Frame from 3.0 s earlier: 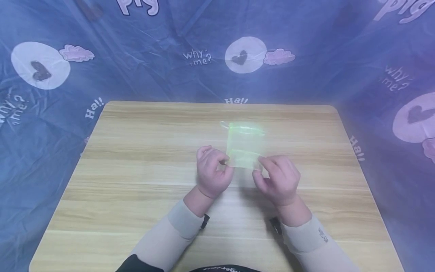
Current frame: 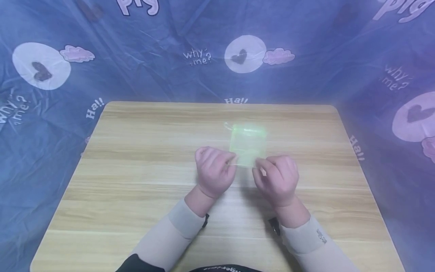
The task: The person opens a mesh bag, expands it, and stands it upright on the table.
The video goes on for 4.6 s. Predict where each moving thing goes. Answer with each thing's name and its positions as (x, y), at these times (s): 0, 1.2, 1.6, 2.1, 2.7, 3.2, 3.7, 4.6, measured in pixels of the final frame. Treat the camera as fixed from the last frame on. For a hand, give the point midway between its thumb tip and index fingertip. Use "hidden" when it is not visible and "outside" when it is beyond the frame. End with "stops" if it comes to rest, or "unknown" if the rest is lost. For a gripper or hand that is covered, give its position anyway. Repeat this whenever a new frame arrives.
light green mesh drawstring bag: (247, 147) (250, 149) (252, 147) (250, 149) (250, 149) (250, 154) (249, 149) (241, 153)
left hand: (237, 157) (237, 161) (236, 159) (235, 162) (234, 161) (236, 160) (232, 159) (228, 156)
right hand: (266, 161) (271, 161) (273, 161) (272, 161) (279, 139) (264, 137) (265, 136) (254, 153)

